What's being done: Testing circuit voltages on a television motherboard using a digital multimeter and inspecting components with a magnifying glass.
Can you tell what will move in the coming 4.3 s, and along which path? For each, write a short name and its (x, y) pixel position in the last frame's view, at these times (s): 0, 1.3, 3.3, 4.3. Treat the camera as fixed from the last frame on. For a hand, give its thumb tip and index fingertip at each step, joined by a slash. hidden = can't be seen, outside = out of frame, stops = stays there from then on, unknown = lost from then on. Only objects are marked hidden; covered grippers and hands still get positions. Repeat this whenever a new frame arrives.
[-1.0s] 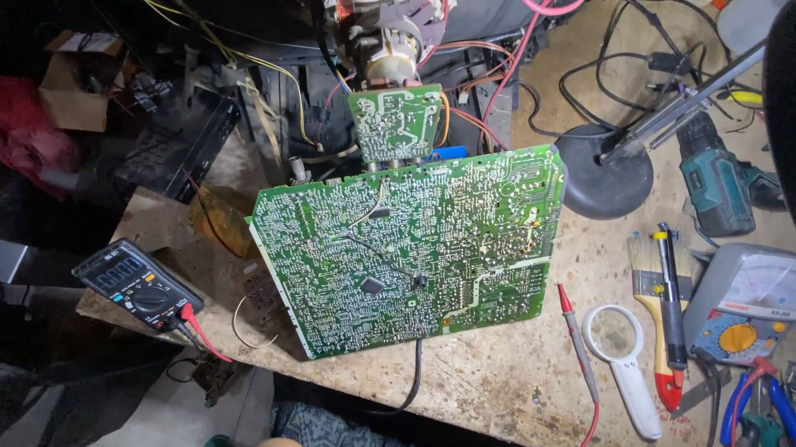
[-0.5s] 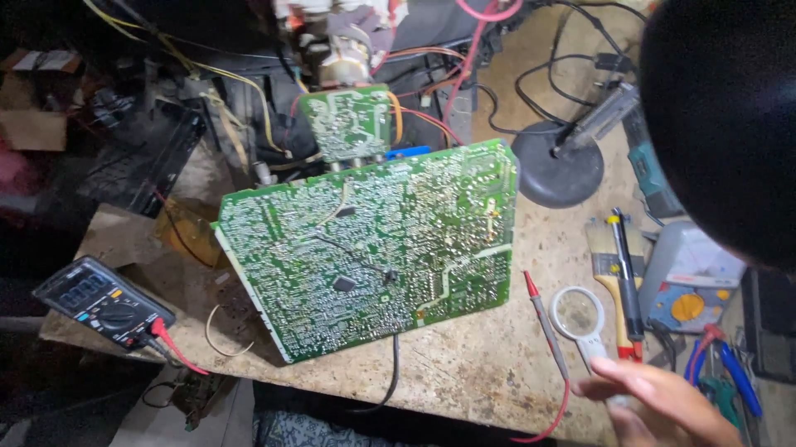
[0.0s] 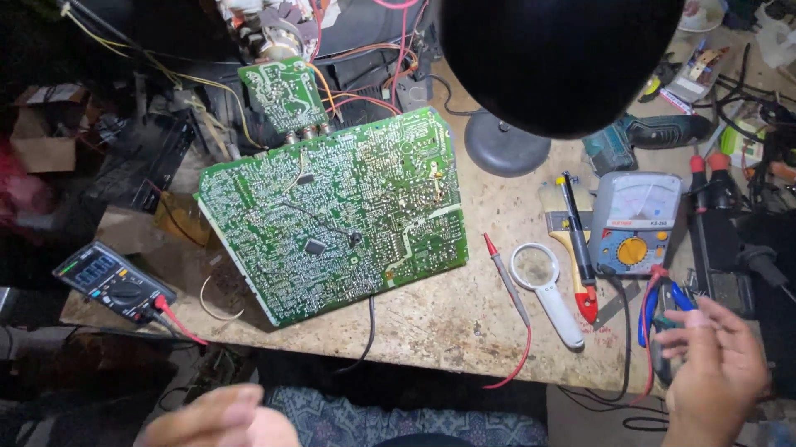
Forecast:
left hand: outside/(253, 436) (348, 360)/(345, 351) (416, 337)/(410, 320) (527, 326)/(528, 306)
right hand: (694, 314)/(696, 303) (729, 324)/(752, 311) (505, 358)/(521, 357) (624, 314)/(614, 310)

